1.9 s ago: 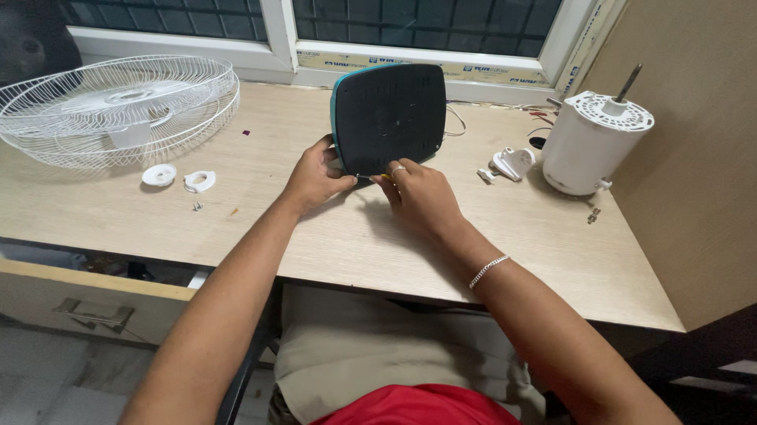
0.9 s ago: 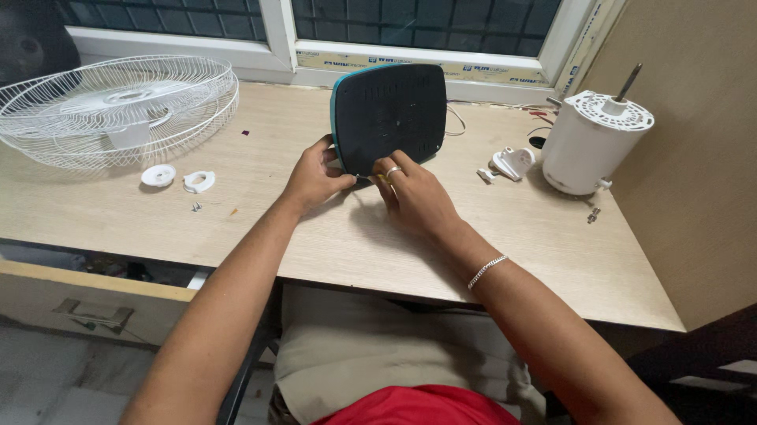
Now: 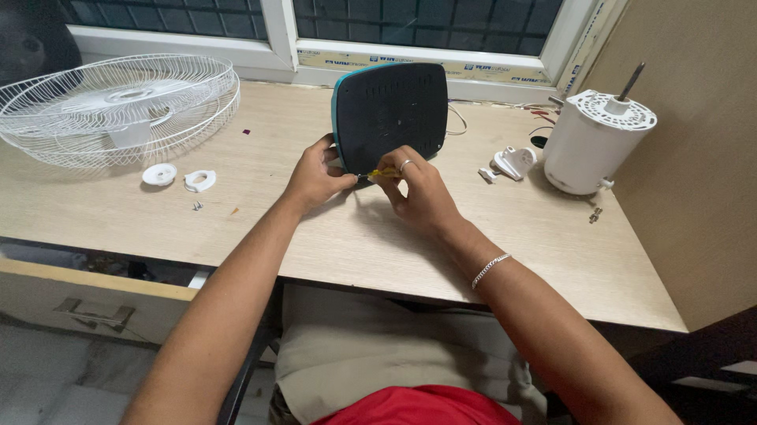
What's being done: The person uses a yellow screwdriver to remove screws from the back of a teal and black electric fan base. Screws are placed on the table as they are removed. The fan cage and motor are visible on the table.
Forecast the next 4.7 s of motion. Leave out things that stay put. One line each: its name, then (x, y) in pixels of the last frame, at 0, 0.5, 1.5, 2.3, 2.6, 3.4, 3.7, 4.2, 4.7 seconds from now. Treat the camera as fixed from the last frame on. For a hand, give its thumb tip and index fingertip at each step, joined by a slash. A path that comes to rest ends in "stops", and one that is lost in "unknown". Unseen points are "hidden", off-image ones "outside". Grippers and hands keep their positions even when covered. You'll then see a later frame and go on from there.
teal and black fan base: (390, 119) (391, 118) (393, 120) (396, 126) (398, 125) stops
yellow screwdriver: (381, 175) (381, 171) (382, 173) (414, 170) (439, 176) (456, 197) stops
small silver screw: (439, 146) (439, 146) (442, 149) (447, 154) (448, 154) (451, 156) stops
left hand: (355, 178)/(349, 138) (353, 177)/(347, 139) (355, 179)/(349, 139) (354, 178)/(349, 140) (353, 177)/(350, 142) (357, 182)/(357, 142) (358, 187)/(359, 144) (357, 186)/(360, 146) (355, 175)/(336, 122)
right hand: (376, 180)/(381, 166) (382, 183)/(380, 162) (384, 179)/(376, 161) (408, 178)/(417, 159) (428, 185)/(433, 171) (377, 190)/(378, 181) (369, 196)/(372, 182) (369, 191)/(367, 183) (388, 184)/(386, 175)

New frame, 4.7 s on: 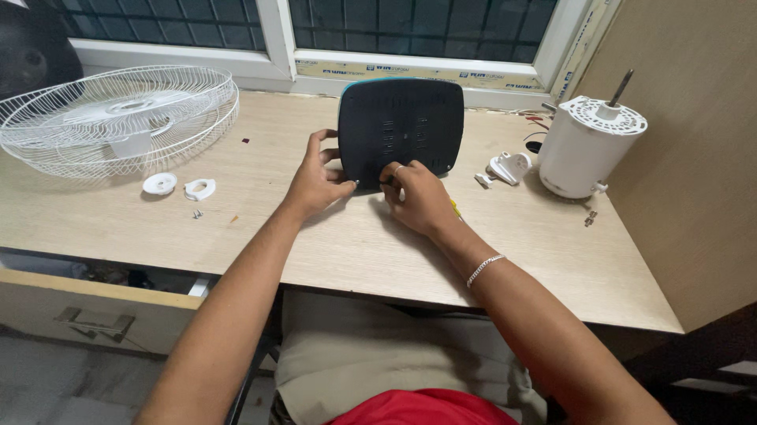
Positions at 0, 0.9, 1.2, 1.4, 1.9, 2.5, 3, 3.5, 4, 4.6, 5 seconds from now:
small silver screw: (357, 182) (363, 180) (361, 180) (362, 181) (355, 157) (380, 180) (377, 184) (381, 188) (378, 184) stops
left hand: (353, 183)/(335, 131) (360, 182)/(365, 174) (359, 182)/(361, 175) (362, 183)/(360, 177) (360, 163)/(349, 160) (380, 181)/(378, 184) (378, 183)/(377, 187) (376, 190)/(378, 183) (377, 189)/(376, 186) stops

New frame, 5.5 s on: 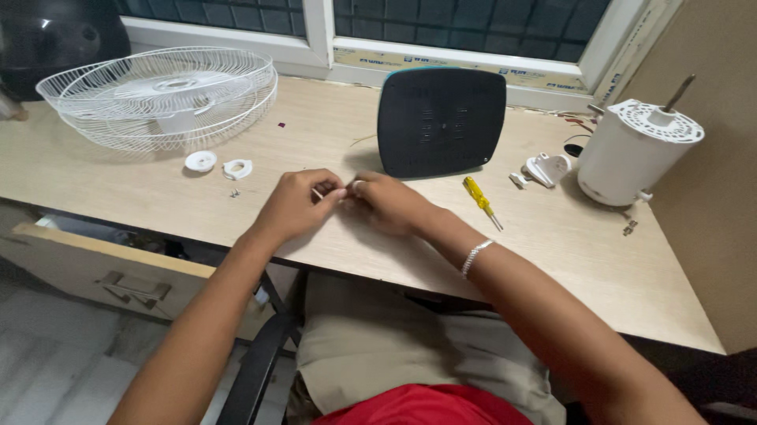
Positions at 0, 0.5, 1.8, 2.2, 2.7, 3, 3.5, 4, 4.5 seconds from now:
teal and black fan base: (441, 123) (441, 123) (441, 123) (449, 119) (448, 122) (444, 112) (427, 103) (412, 102) (404, 100)
small silver screw: (345, 189) (220, 197) hidden (247, 189) stops
small silver screw: (485, 159) (485, 159) (485, 159) (489, 159) (493, 158) (477, 165) (444, 173) (420, 177) (419, 175)
left hand: (342, 194)/(340, 190) (218, 199)/(215, 196) (295, 178)/(279, 163) (409, 162)/(370, 142) (411, 174)/(395, 141) (398, 149)/(387, 124) (406, 155)/(377, 110) (405, 165)/(393, 135) (406, 170)/(396, 141)
right hand: (351, 204)/(352, 199) (272, 198)/(270, 185) (298, 222)/(292, 207) (430, 184)/(425, 186) (505, 153)/(508, 137) (498, 157)/(506, 130) (466, 169)/(479, 146) (444, 183)/(457, 153) (446, 188)/(458, 153)

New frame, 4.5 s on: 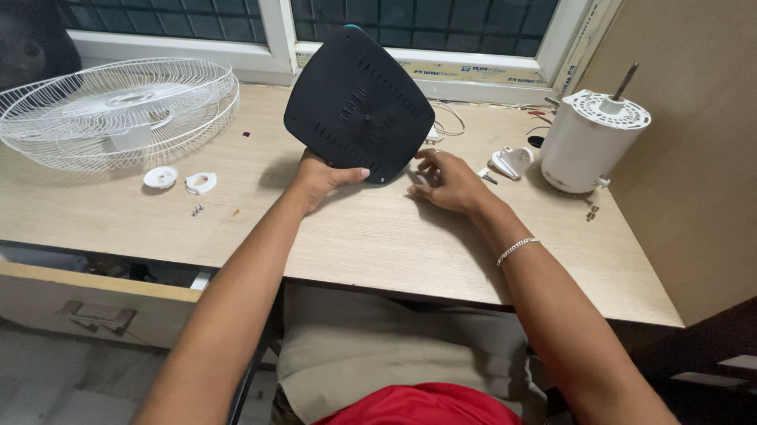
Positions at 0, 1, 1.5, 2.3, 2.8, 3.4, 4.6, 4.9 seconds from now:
yellow screwdriver: hidden (436, 192) (436, 134) (429, 141) (443, 130) stops
right hand: (408, 192)/(418, 156) (417, 156)/(427, 160) (453, 126)/(462, 132) (435, 146)/(435, 150) (447, 137)/(450, 141) (442, 134)/(445, 135) (442, 131)/(446, 129) (441, 135)/(445, 136)

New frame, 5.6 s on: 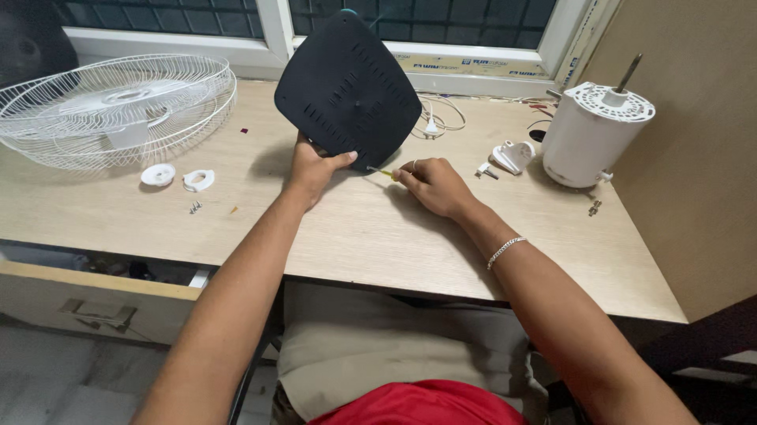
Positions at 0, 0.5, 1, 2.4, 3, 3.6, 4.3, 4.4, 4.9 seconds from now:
teal and black fan base: (348, 93) (349, 92) (348, 93) (349, 94) (352, 98) (358, 102) stops
yellow screwdriver: (389, 174) (394, 177) (394, 176) (387, 180) (392, 183) (381, 186) stops
small silver screw: (368, 168) (370, 168) (371, 168) (368, 170) (370, 172) (365, 178) stops
left hand: (354, 155)/(328, 124) (361, 159)/(345, 139) (361, 160)/(349, 142) (358, 156)/(346, 138) (363, 167)/(351, 144) stops
right hand: (397, 173)/(398, 175) (397, 175)/(399, 179) (398, 176)/(401, 176) (376, 188)/(386, 176) (376, 183)/(395, 185) (369, 193)/(386, 189) (383, 198)/(377, 189) (377, 201)/(378, 183) (375, 185)/(392, 191)

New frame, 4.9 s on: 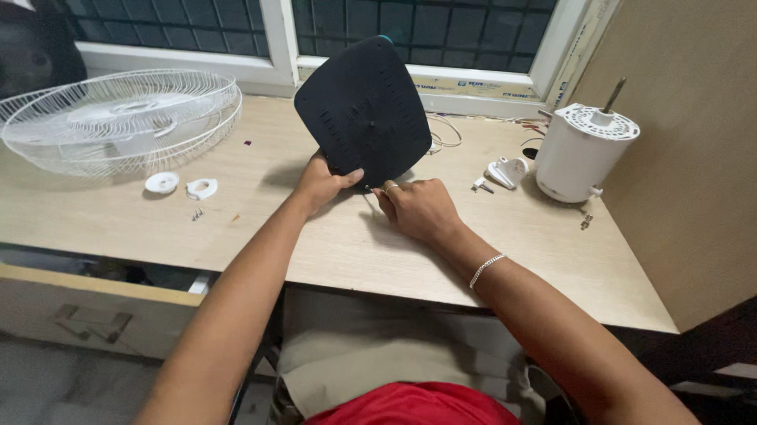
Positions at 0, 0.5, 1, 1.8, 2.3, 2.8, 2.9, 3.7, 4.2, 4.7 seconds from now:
teal and black fan base: (363, 114) (363, 114) (367, 116) (370, 116) (375, 117) (375, 118) (376, 118) (386, 125) (386, 144) (391, 146)
yellow screwdriver: (386, 190) (381, 192) (385, 192) (381, 193) (389, 192) (381, 194) (381, 194) (412, 211) (414, 243) (417, 243)
small silver screw: (367, 188) (367, 187) (367, 190) (366, 189) (365, 188) (365, 188) (365, 188) (372, 199) (379, 226) (382, 226)
left hand: (362, 175)/(351, 152) (363, 174)/(353, 151) (363, 173)/(349, 149) (362, 173)/(347, 144) (363, 172)/(348, 146) (363, 172)/(344, 145) (364, 172)/(346, 145) (373, 185)/(360, 169) (372, 227)/(356, 194) (374, 234)/(354, 192)
right hand: (376, 190)/(393, 197) (372, 203)/(381, 200) (377, 201)/(384, 178) (382, 204)/(372, 180) (377, 198)/(388, 186) (388, 202)/(380, 195) (390, 203)/(380, 196) (403, 207)/(416, 206) (415, 248)/(416, 242) (413, 245)/(416, 239)

